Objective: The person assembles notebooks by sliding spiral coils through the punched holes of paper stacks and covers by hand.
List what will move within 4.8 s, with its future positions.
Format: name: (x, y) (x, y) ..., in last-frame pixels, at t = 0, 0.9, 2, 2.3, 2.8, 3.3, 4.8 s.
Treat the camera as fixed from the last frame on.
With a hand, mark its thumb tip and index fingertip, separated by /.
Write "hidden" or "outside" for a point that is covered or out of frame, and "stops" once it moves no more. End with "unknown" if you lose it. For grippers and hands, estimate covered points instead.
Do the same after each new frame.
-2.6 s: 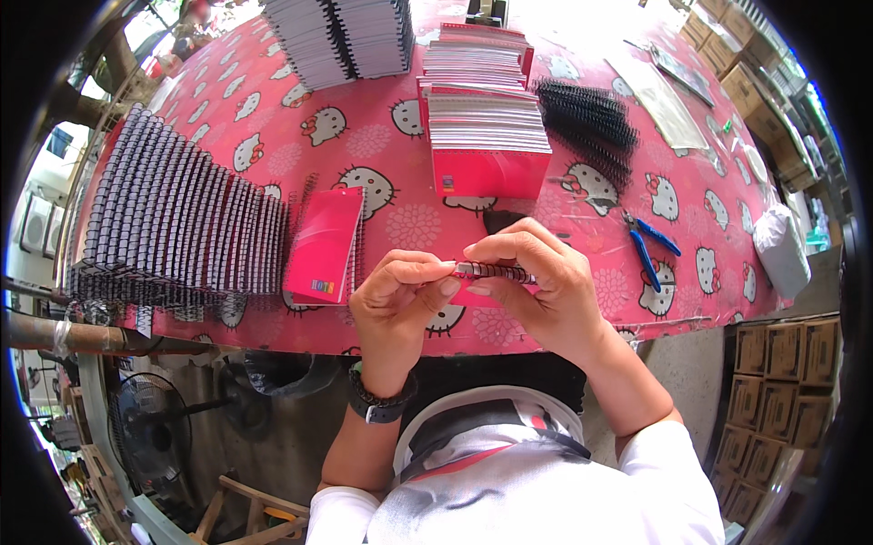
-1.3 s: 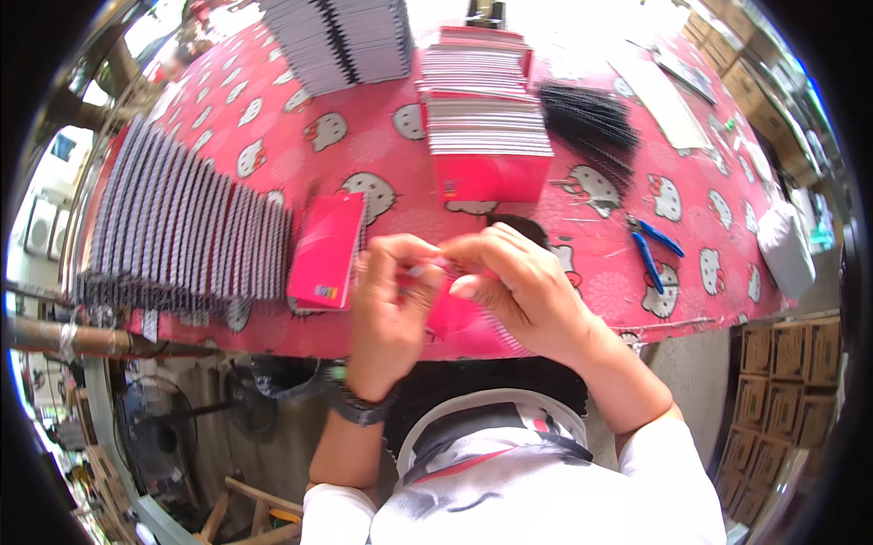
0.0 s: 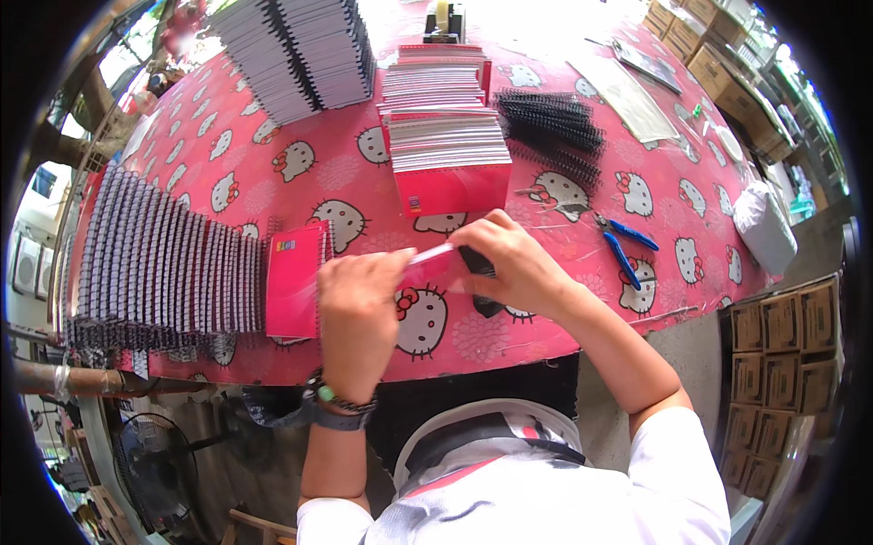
pink notebook with punched pages: (409, 263) (413, 289) (417, 298) (416, 300) (414, 298) (411, 295) (414, 308)
black spiral coil: hidden hidden (525, 293) (519, 293) (515, 290) (511, 291) (522, 323)
black rubber pad: (484, 279) (484, 279) (484, 279) (484, 279) (484, 279) (484, 279) (519, 289)
left hand: (391, 276)/(406, 248) (440, 295)/(442, 278) (442, 303)/(441, 292) (461, 308)/(462, 290) (453, 304)/(467, 285) (455, 298)/(462, 284) (453, 325)/(441, 309)
right hand: (462, 280)/(459, 258) (549, 191)/(536, 172) (517, 297)/(505, 283) (509, 303)/(495, 275) (517, 294)/(509, 285) (516, 296)/(503, 284) (563, 302)/(509, 285)

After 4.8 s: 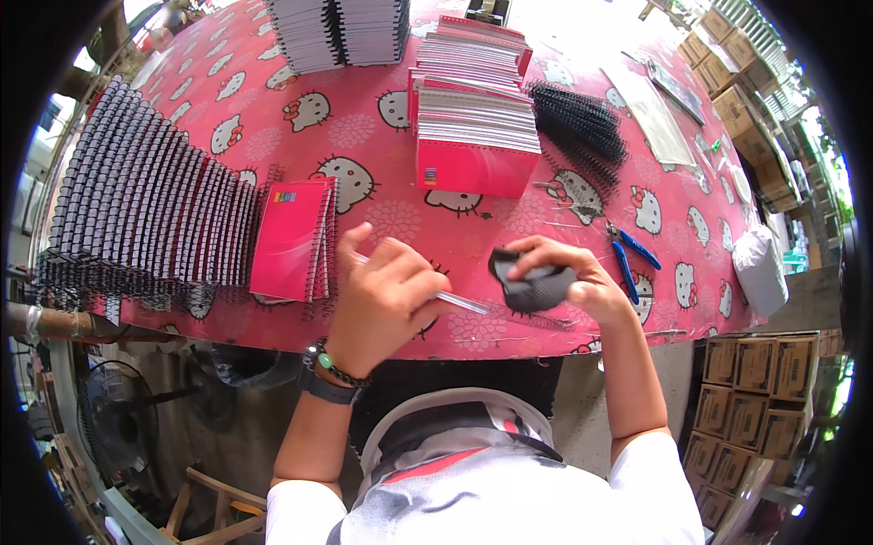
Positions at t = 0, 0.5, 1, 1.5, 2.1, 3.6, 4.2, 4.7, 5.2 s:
pink notebook with punched pages: (417, 285) (435, 290) (449, 265) (448, 271) (444, 275) (439, 277) (456, 283) (461, 271) (430, 294)
black spiral coil: (525, 317) (533, 321) hidden hidden (551, 294) (523, 316) (496, 299) (475, 269) (446, 287)
black rubber pad: (531, 282) (525, 272) (532, 294) (532, 298) (567, 239) (493, 269) (496, 270) (509, 225) (509, 225)
left hand: (452, 309)/(444, 290) (464, 315)/(460, 297) (475, 290)/(470, 274) (473, 292)/(468, 279) (482, 303)/(476, 283) (454, 295)/(416, 249) (447, 294)/(420, 267) (453, 283)/(439, 259) (449, 301)/(428, 281)
right hand: (577, 304)/(519, 276) (539, 302)/(518, 263) (530, 328)/(521, 299) (531, 337)/(518, 304) (594, 271)/(555, 228) (520, 271)/(499, 259) (508, 270)/(478, 258) (446, 298)/(450, 255) (445, 304)/(448, 281)

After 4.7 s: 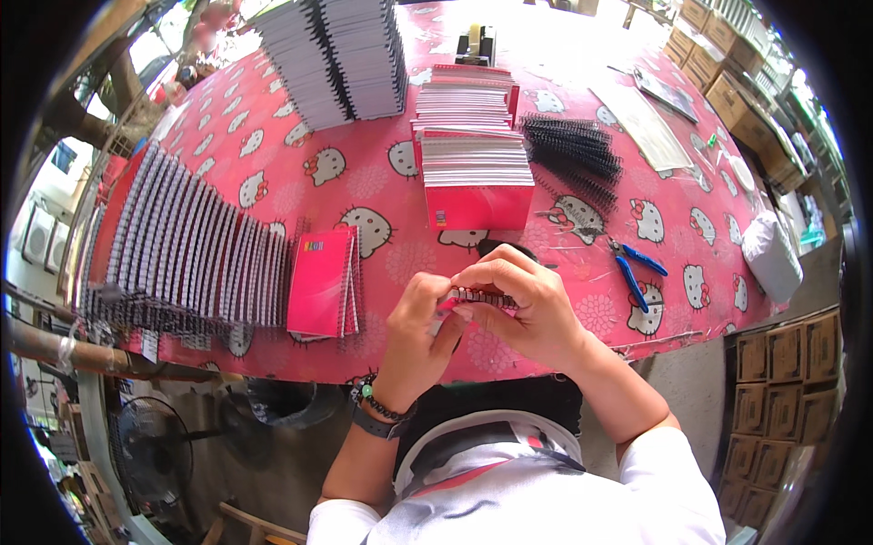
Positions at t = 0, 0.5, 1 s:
pink notebook with punched pages: (471, 300) (445, 321) (318, 286)
black spiral coil: (483, 297) (458, 315) (290, 274)
left hand: (467, 312)/(452, 292) (463, 327)/(443, 311) (303, 310)/(276, 308)
right hand: (459, 323)/(458, 287) (457, 329)/(458, 308) (502, 213)/(500, 182)

